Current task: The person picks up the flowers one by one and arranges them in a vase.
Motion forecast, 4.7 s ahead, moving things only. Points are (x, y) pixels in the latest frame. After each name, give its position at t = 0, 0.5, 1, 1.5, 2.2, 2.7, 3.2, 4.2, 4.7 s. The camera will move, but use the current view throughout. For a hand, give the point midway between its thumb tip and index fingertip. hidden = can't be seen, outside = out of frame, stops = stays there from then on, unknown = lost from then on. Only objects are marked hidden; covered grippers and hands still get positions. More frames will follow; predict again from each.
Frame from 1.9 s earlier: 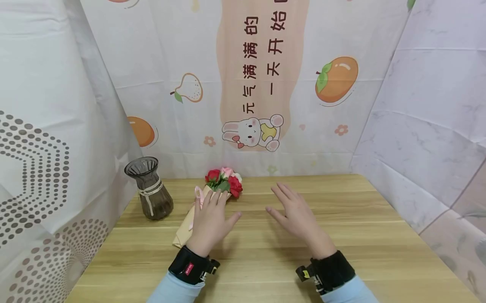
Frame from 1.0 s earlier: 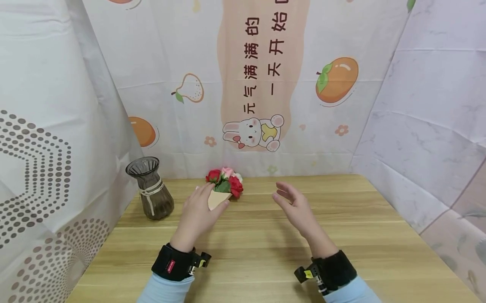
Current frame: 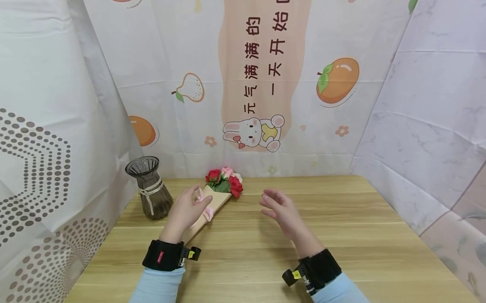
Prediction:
paper-wrapped rose bouquet: (210, 205) (210, 205) (210, 205) (210, 205) (210, 205) (210, 204) (212, 204) (226, 209) (239, 212)
pink ribbon: (204, 205) (204, 205) (204, 205) (204, 205) (204, 205) (203, 205) (204, 206) (224, 210) (238, 215)
left hand: (208, 192) (203, 194) (200, 197) (199, 199) (199, 205) (200, 211) (200, 213) (218, 217) (233, 222)
right hand: (268, 195) (260, 197) (254, 198) (247, 199) (237, 203) (232, 205) (233, 205) (252, 204) (266, 204)

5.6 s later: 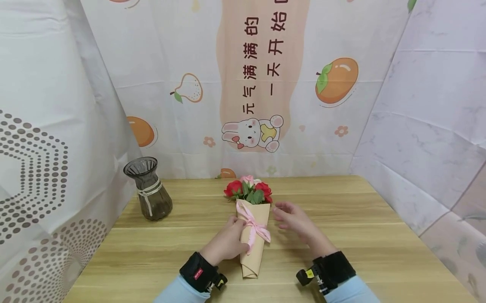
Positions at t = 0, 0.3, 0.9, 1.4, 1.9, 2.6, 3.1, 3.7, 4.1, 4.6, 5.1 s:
left hand: (252, 237) (252, 237) (242, 224) (237, 216) (237, 217) (243, 228) (244, 234) (243, 235) (243, 233) (242, 230) (245, 224)
right hand: (279, 208) (280, 207) (293, 196) (297, 195) (282, 212) (264, 242) (257, 248) (256, 251) (260, 252) (262, 242) (263, 231)

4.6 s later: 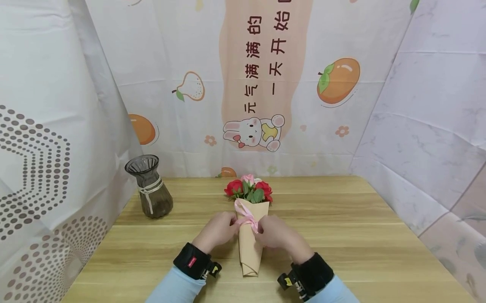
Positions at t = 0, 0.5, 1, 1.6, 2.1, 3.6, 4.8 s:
left hand: (243, 228) (245, 223) (248, 222) (249, 219) (246, 218) (238, 215) (235, 214)
right hand: (262, 240) (264, 230) (263, 222) (264, 217) (270, 217) (278, 216) (282, 215)

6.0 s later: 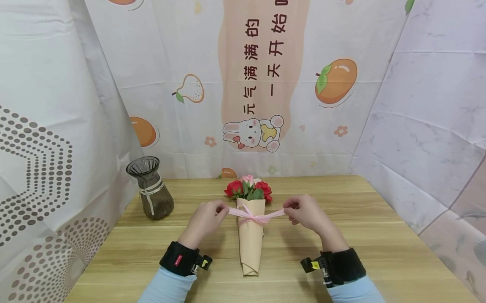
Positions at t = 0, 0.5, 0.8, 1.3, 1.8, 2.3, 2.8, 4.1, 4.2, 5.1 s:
left hand: (231, 212) (229, 210) (228, 209) (227, 209) (225, 208) (223, 207) (220, 206) (213, 204) (212, 204) (203, 201)
right hand: (289, 211) (292, 210) (295, 210) (299, 207) (304, 206) (307, 205) (311, 204) (319, 202) (320, 202) (326, 201)

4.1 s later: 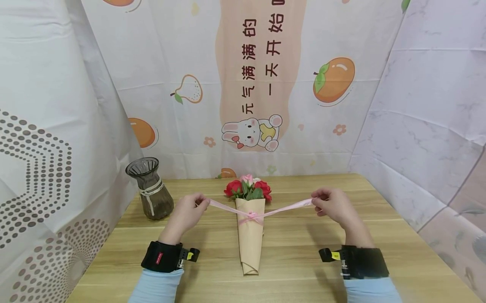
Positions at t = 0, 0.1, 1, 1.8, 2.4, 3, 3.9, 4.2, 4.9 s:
left hand: (212, 204) (212, 204) (203, 201) (188, 201) (186, 210) (189, 216) (190, 204) (195, 202) (213, 206)
right hand: (318, 201) (319, 201) (325, 199) (336, 201) (343, 212) (343, 217) (335, 194) (326, 194) (303, 202)

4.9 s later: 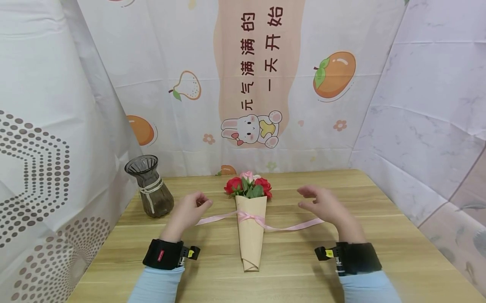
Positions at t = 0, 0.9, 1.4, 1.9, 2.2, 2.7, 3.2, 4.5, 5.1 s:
left hand: (213, 204) (236, 215) (246, 222) (250, 225) stops
right hand: (304, 199) (277, 213) (265, 218) (261, 222) (261, 223) (258, 226) (259, 228) (264, 226) (267, 224)

